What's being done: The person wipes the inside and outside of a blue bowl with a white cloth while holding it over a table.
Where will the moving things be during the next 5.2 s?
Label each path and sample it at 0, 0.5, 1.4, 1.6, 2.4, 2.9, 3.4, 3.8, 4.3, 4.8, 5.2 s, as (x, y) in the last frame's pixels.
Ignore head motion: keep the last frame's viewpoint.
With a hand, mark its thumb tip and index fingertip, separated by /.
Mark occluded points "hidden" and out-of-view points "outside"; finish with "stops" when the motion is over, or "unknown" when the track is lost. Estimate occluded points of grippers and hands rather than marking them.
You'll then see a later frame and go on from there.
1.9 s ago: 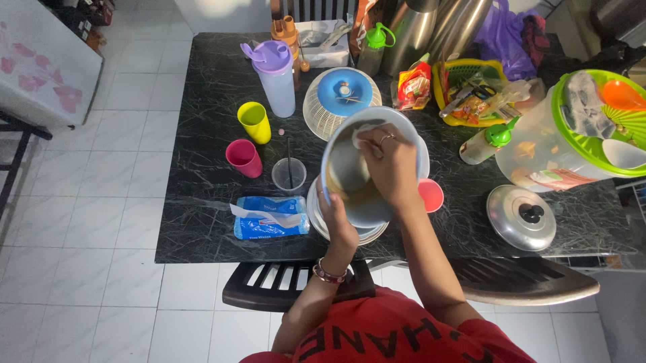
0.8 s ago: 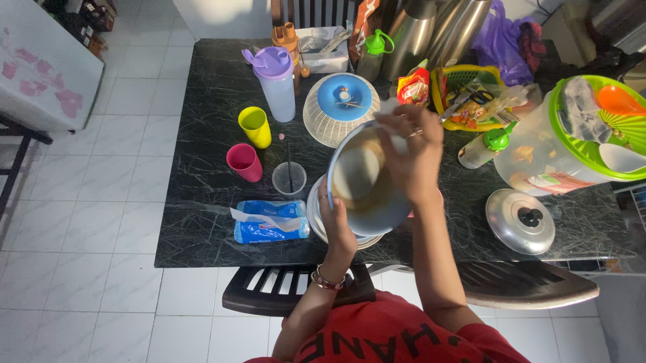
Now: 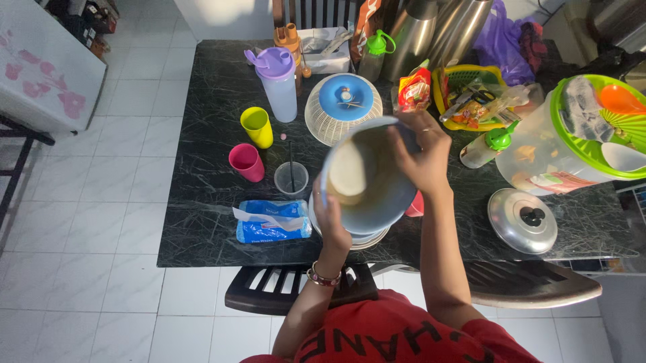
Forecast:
blue bowl: (370, 175) (368, 170) (360, 159) (366, 162) (367, 166) (392, 162) (364, 177) (343, 175) stops
white cloth: hidden hidden (386, 161) (376, 166) (417, 147) (401, 153) (383, 160) (367, 166) (347, 192) (336, 195) (359, 174)
left hand: (334, 196)/(330, 168) (314, 189)/(330, 168) (321, 182)/(352, 167) (324, 184)/(352, 170) (349, 177)/(401, 191) (347, 187)/(386, 194) (313, 185)/(344, 179) (296, 186)/(322, 169) (307, 183)/(331, 171) (305, 180)/(332, 175) (302, 186)/(323, 168)
right hand: (388, 136)/(392, 121) (421, 138)/(403, 115) (374, 221)/(383, 169) (367, 213)/(372, 171) (426, 152)/(392, 135) (428, 163)/(408, 160) (407, 171)/(396, 140) (381, 188)/(372, 169) (373, 217)/(355, 194) (346, 233)/(335, 209) (366, 215)/(376, 177)

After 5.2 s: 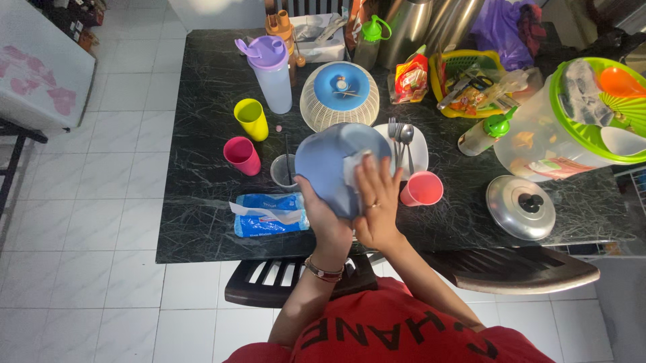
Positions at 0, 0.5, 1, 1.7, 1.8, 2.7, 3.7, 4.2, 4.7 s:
white cloth: (354, 166) (375, 168) hidden hidden hidden (388, 155) (374, 188) (358, 204) hidden
left hand: (296, 180)/(318, 162) (291, 182)/(314, 159) (291, 180)/(316, 158) (292, 182)/(315, 162) (291, 182)/(317, 159) (293, 182)/(321, 168) (285, 189)/(310, 172) (293, 186)/(316, 170) (281, 184)/(307, 159)
right hand: (362, 208)/(371, 169) (372, 186)/(378, 167) (387, 175)/(393, 142) (409, 164)/(393, 126) (391, 182)/(387, 137) (392, 199)/(382, 155) (375, 221)/(377, 187) (354, 213)/(354, 213) (359, 209)/(365, 181)

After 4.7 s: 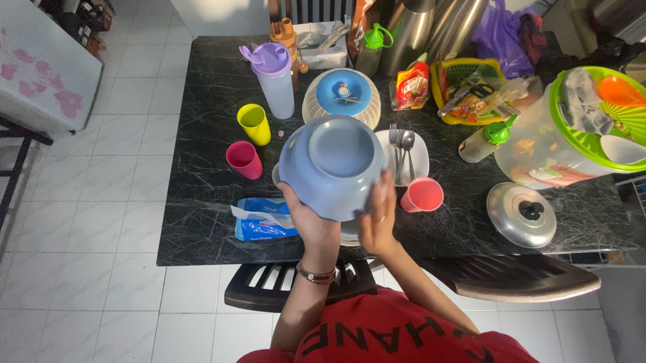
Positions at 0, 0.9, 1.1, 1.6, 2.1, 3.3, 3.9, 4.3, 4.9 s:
blue bowl: (334, 166) (354, 166) (348, 165) (358, 171) (370, 171) (343, 168) (339, 161) (339, 149) (327, 149)
white cloth: hidden hidden hidden (385, 122) hidden (353, 157) (390, 149) (369, 176) (381, 167)
left hand: (283, 186)/(308, 161) (300, 174)/(325, 168) (299, 182)/(325, 178) (321, 183)/(337, 186) (346, 195)/(347, 207) (302, 193)/(331, 169) (292, 177)/(318, 155) (300, 172)/(326, 155) (277, 177)/(303, 149)
right hand: (359, 212)/(366, 183) (436, 139)/(384, 118) (398, 187)/(381, 143) (407, 153)/(372, 127) (413, 128)/(377, 117) (348, 199)/(337, 165) (374, 189)/(381, 155) (355, 202)/(359, 165) (357, 201)/(377, 157)

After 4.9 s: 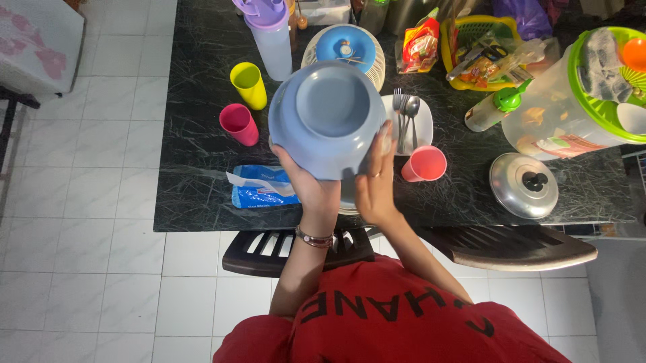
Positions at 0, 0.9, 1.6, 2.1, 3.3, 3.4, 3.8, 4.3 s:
blue bowl: (327, 119) (359, 139) (356, 138) (358, 146) (362, 148) (357, 143) (338, 137) (336, 134)
white cloth: (386, 139) (391, 84) hidden hidden hidden hidden (376, 124) (373, 135)
left hand: (274, 149)/(301, 119) (304, 140)/(323, 128) (311, 147)/(332, 147) (331, 153)/(349, 164) (322, 163)/(349, 166) (308, 154)/(341, 164) (283, 156)/(310, 136) (277, 154)/(300, 131)
right hand: (359, 175)/(381, 128) (438, 99)/(377, 85) (398, 103)/(360, 82) (373, 112)/(357, 93) (399, 101)/(372, 87) (410, 102)/(382, 80) (365, 166)/(369, 113) (388, 150)/(379, 117)

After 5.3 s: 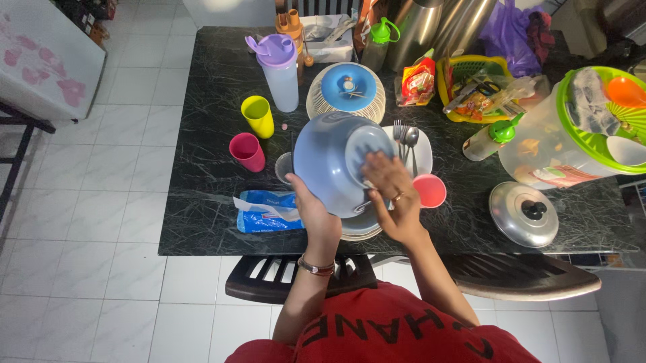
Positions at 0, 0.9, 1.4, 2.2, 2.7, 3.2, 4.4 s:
blue bowl: (342, 163) (352, 165) (350, 164) (331, 155) (340, 153) (346, 153) (356, 172)
white cloth: (369, 173) (392, 130) (377, 141) (354, 157) (364, 160) (353, 166) hidden
left hand: (289, 176)/(315, 157) (295, 176)/(320, 155) (293, 175)/(320, 156) (279, 175)/(302, 151) (304, 173)/(332, 154) (317, 171)/(339, 159) (334, 184)/(355, 188)
right hand: (370, 189)/(363, 165) (420, 165)/(397, 124) (423, 146)/(388, 113) (361, 186)/(362, 149) (351, 202)/(341, 174) (355, 205)/(343, 176) (358, 169)/(344, 133)

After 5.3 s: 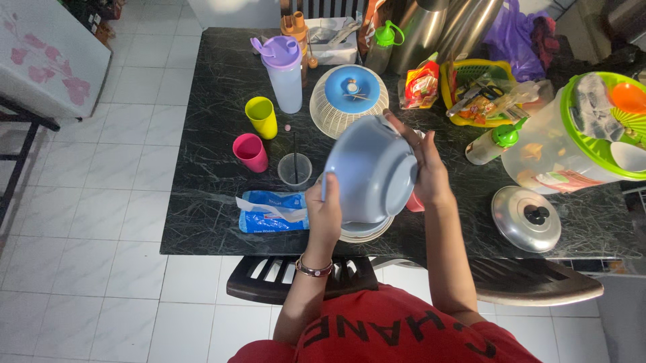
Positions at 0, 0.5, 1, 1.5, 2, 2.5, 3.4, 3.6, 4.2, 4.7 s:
blue bowl: (369, 169) (374, 173) (358, 167) (354, 161) (349, 166) (359, 170) (330, 159) (338, 165) (348, 166) (338, 162)
white cloth: hidden hidden (380, 132) (353, 170) hidden hidden (377, 180) (380, 169) (390, 127) (377, 186)
left hand: (337, 175)/(348, 192) (343, 182)/(354, 193) (329, 180)/(343, 196) (313, 180)/(339, 177) (298, 177)/(323, 161) (304, 170)/(327, 153) (280, 179)/(304, 154) (287, 182)/(310, 157) (301, 178)/(325, 162) (290, 181)/(313, 163)
right hand: (429, 130)/(386, 121) (446, 139)/(392, 120) (401, 172)/(385, 132) (368, 204)/(351, 172) (408, 165)/(395, 134) (428, 138)/(385, 121) (366, 208)/(376, 169) (404, 173)/(392, 129) (398, 171)/(383, 131) (369, 229)/(364, 195)

